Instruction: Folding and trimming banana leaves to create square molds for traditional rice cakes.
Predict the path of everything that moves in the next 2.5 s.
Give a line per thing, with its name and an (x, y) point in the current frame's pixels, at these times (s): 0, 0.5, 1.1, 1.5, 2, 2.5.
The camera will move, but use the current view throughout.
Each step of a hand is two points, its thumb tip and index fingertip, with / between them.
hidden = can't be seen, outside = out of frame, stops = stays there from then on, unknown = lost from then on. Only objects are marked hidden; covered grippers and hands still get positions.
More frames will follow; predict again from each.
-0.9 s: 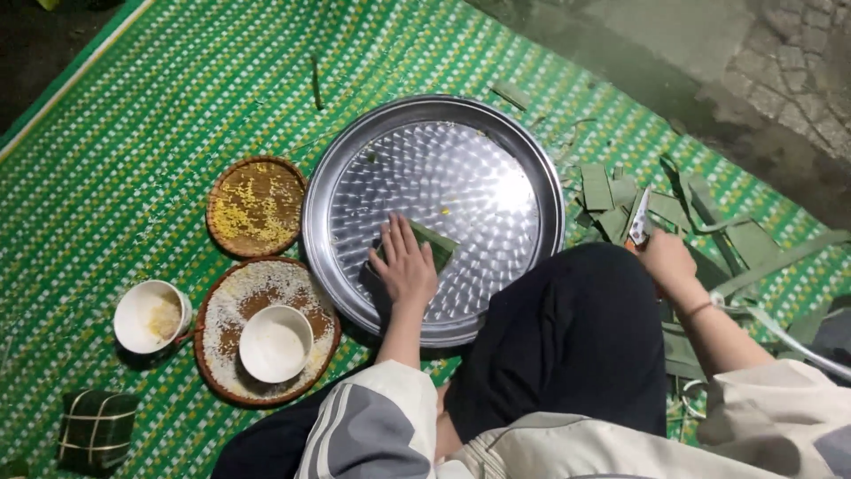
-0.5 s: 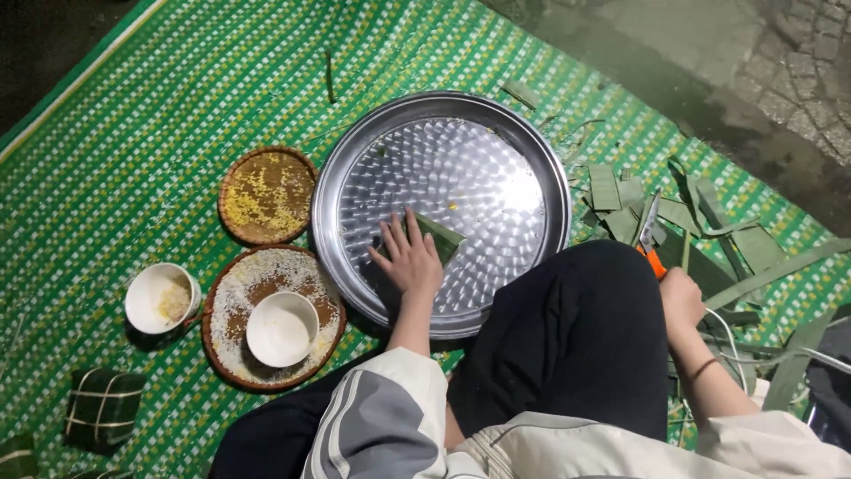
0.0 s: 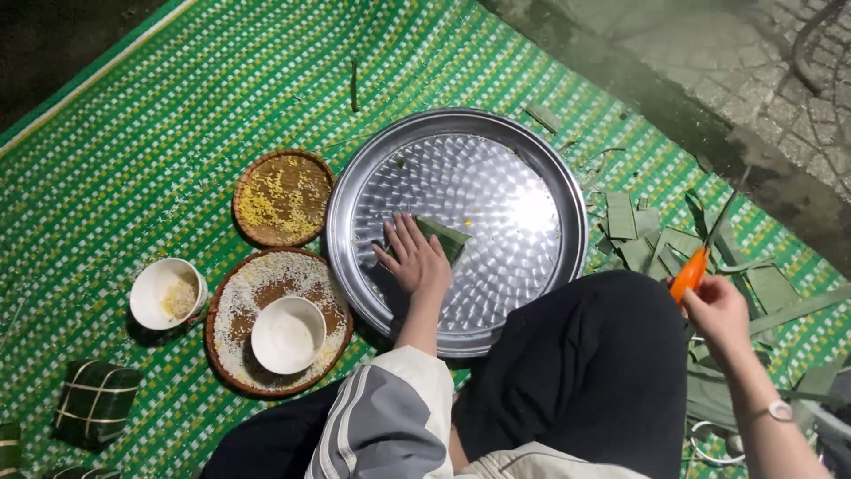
orange-handled scissors: (702, 253) (507, 239) (477, 235) (484, 234) (467, 234) (464, 230)
left hand: (431, 238)/(402, 215) (422, 223)/(393, 205) (421, 220)/(392, 201) (422, 218)/(393, 201) (420, 221)/(397, 207) (421, 222)/(391, 202)
right hand: (678, 288)/(687, 292) (508, 273)/(532, 238) (478, 268)/(503, 235) (505, 253)/(512, 234) (472, 262)/(491, 233) (486, 249)/(495, 235)

